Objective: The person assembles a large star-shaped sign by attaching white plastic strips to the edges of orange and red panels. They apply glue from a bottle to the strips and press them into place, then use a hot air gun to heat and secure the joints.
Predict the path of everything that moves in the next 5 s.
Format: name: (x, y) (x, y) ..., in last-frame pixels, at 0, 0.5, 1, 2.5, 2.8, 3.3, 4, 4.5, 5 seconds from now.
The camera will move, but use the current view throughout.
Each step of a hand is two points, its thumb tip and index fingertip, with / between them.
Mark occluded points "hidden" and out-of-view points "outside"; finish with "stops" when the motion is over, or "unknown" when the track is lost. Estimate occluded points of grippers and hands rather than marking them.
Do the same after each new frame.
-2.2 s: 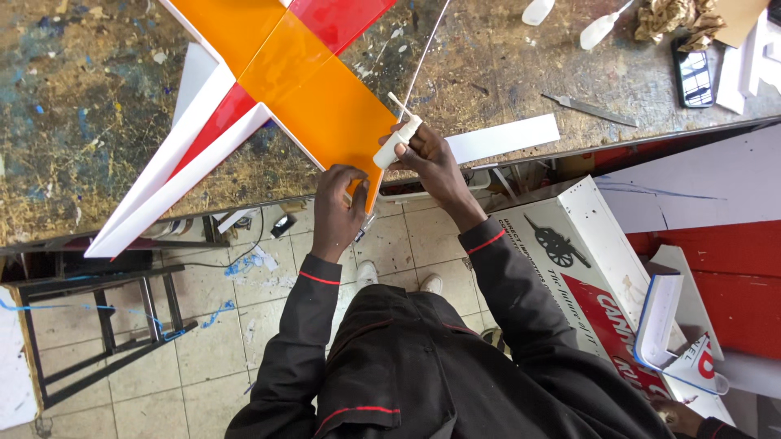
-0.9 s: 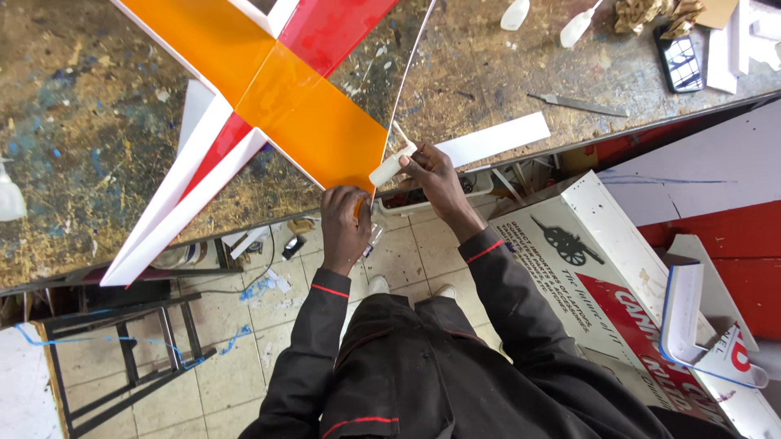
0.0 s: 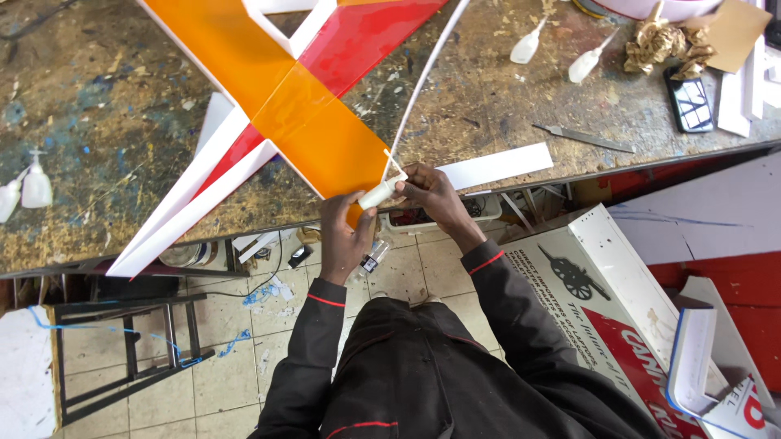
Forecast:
small white glue bottle with angled nozzle: (381, 193) (399, 199) (460, 211) (615, 306) hidden hidden hidden hidden hidden
orange and red star-shaped sign: (290, 107) (299, 101) (313, 93) hidden hidden (371, 187) (277, 141) (272, 129) (300, 129)
long white plastic strip: (431, 63) (413, 93) (408, 98) hidden (353, 168) (353, 168) (362, 139) (378, 113) (388, 90)
left hand: (373, 211)/(363, 193) (383, 202)/(376, 187) (378, 199)/(382, 189) (582, 277)/(579, 272) (572, 265)/(569, 260) (454, 233)/(454, 225) (323, 232)/(318, 229) (323, 220)/(324, 215) (340, 204)/(341, 200)
right hand: (397, 181)/(396, 175) (422, 200)/(417, 204) (473, 219)/(474, 219) (624, 321)/(625, 320) (605, 277)/(597, 272) (508, 244)/(500, 241) (400, 189)/(393, 186) (363, 152)/(352, 148) (345, 187)/(346, 186)

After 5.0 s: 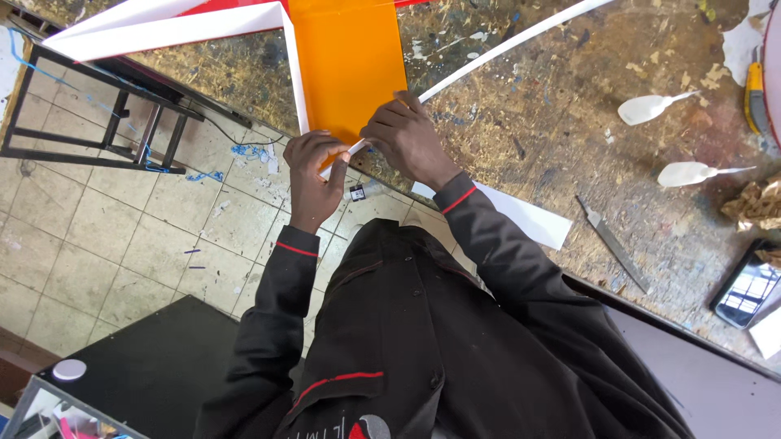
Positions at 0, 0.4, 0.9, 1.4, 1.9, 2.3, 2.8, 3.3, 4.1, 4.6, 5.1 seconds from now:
orange and red star-shaped sign: (348, 43) (348, 60) (349, 65) (343, 45) (335, 10) outside outside outside outside stops
long white plastic strip: (488, 57) (494, 56) (477, 62) (470, 66) (473, 67) (483, 61) (498, 58) (528, 65) (596, 44) (586, 65) (586, 65)
short white plastic strip: (506, 210) (506, 210) (506, 210) (506, 210) (496, 206) (493, 212) (503, 200) (504, 197) (501, 202) (505, 209) (533, 225)
left hand: (344, 152)/(348, 147) (342, 150)/(348, 149) (345, 151)/(346, 152) (346, 150)/(349, 151) (346, 151)/(351, 146) (344, 149)/(350, 145) (313, 157)/(321, 152) (399, 160)/(400, 141) (436, 87)/(433, 94) (471, 148)/(477, 140) (464, 145)/(471, 140)
right hand: (363, 137)/(365, 136) (375, 130)/(364, 141) (373, 132)/(367, 139) (367, 136)/(366, 128) (437, 160)/(435, 158) (441, 170)/(439, 169) (444, 165)/(445, 165) (525, 205)/(532, 192) (520, 206)/(527, 193) (506, 221)/(518, 199) (568, 250)/(574, 231)

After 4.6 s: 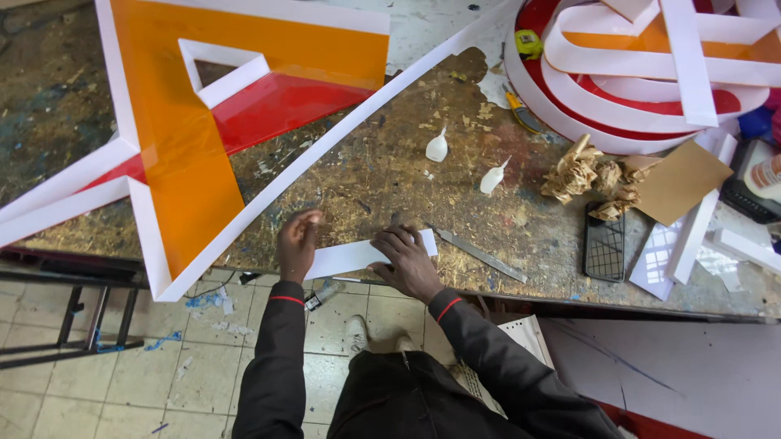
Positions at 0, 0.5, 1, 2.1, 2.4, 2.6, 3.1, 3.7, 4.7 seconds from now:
short white plastic strip: (366, 254) (391, 258) (424, 226) (493, 241) (489, 231) (490, 224) (498, 233) stops
left hand: (314, 216)/(319, 209) (306, 216)/(315, 211) (308, 217)/(316, 212) (316, 224)/(323, 220) (316, 221)/(321, 219) (318, 221)/(324, 217) (319, 223)/(323, 218) (298, 61)/(300, 60) unknown
right hand: (370, 263)/(372, 241) (425, 266)/(425, 250) (455, 249)/(458, 231) (520, 275)/(542, 252) (516, 268)/(531, 250) (522, 258)/(532, 243) (397, 228)/(392, 219) (369, 124)/(367, 122) (373, 123)/(373, 121)

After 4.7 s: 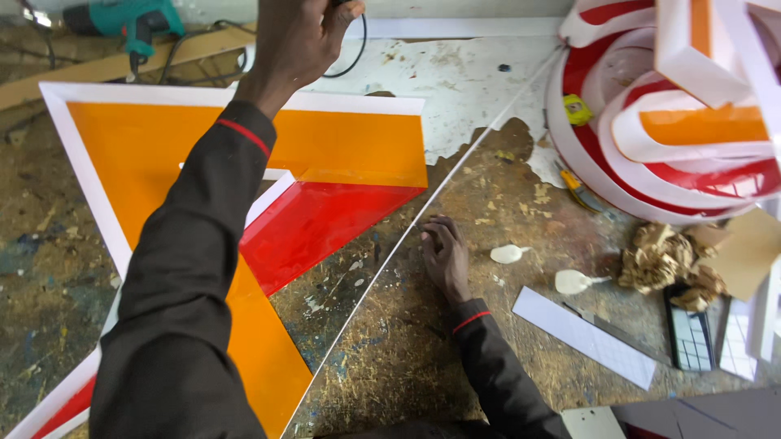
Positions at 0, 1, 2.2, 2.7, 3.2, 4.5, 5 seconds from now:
long white plastic strip: (421, 213) (421, 213) (389, 233) (391, 251) stops
black corded heating tongs: hidden (463, 324) (466, 337) (453, 326) (443, 331) (432, 335) (442, 333)
right hand: (426, 235)/(423, 231) (421, 285)/(431, 288) (428, 297)/(439, 296) (425, 284)/(439, 279) (423, 288)/(434, 287) (410, 294)/(420, 292) (412, 297)/(423, 294)

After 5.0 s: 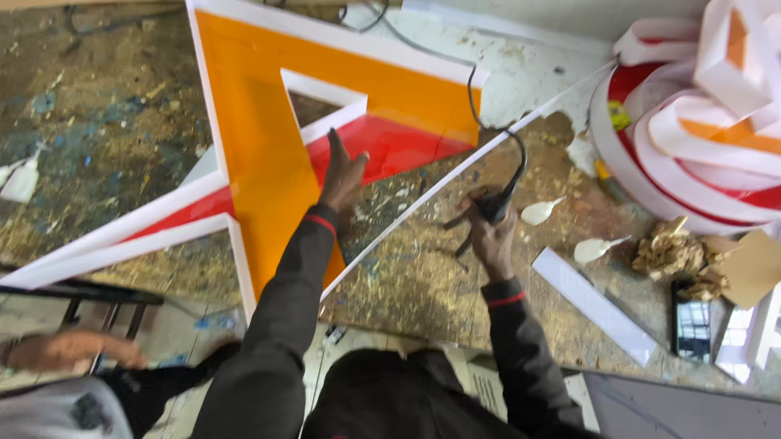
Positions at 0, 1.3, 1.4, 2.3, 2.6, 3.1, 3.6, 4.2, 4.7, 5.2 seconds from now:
left hand: (363, 156)/(328, 130) (326, 265)/(339, 256) (323, 271)/(334, 266) (330, 254)/(337, 244) (319, 225)/(322, 206) (313, 231)/(318, 204) (314, 229)/(317, 205) (330, 264)/(327, 248) (341, 266)/(326, 263) (340, 270)/(328, 264)

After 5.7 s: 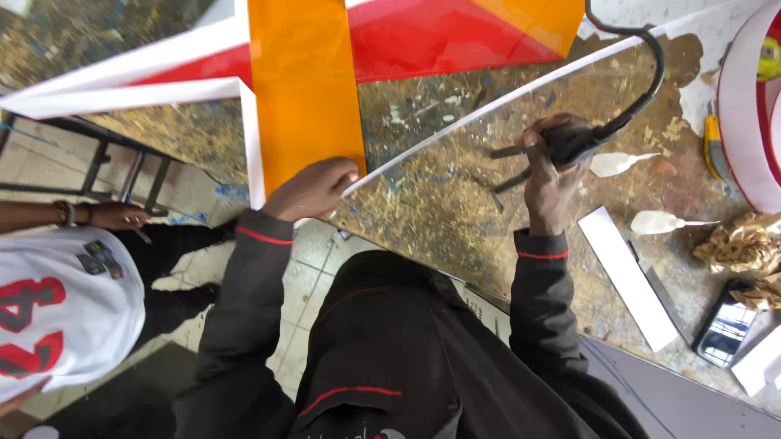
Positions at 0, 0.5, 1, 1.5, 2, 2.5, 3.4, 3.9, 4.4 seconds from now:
long white plastic strip: (482, 111) (477, 119) (471, 98) (460, 93) (467, 99) (474, 99) (470, 114) stops
black corded heating tongs: (564, 144) (566, 143) (569, 118) (557, 122) (553, 115) (563, 101) (556, 115) (573, 125) (552, 120)
left hand: (350, 179)/(364, 175) (350, 199)/(353, 195) (359, 195)/(363, 201) (359, 184)/(363, 191) (365, 188)/(369, 193) (364, 184)/(369, 191) (344, 129)/(347, 93) stops
right hand: (528, 131)/(546, 131) (526, 130)/(540, 129) (532, 106)/(549, 105) (519, 113)/(539, 110) (517, 108)/(537, 107) (520, 120)/(552, 93) (515, 143)/(538, 99) (524, 162)/(538, 113) (516, 158)/(527, 94)

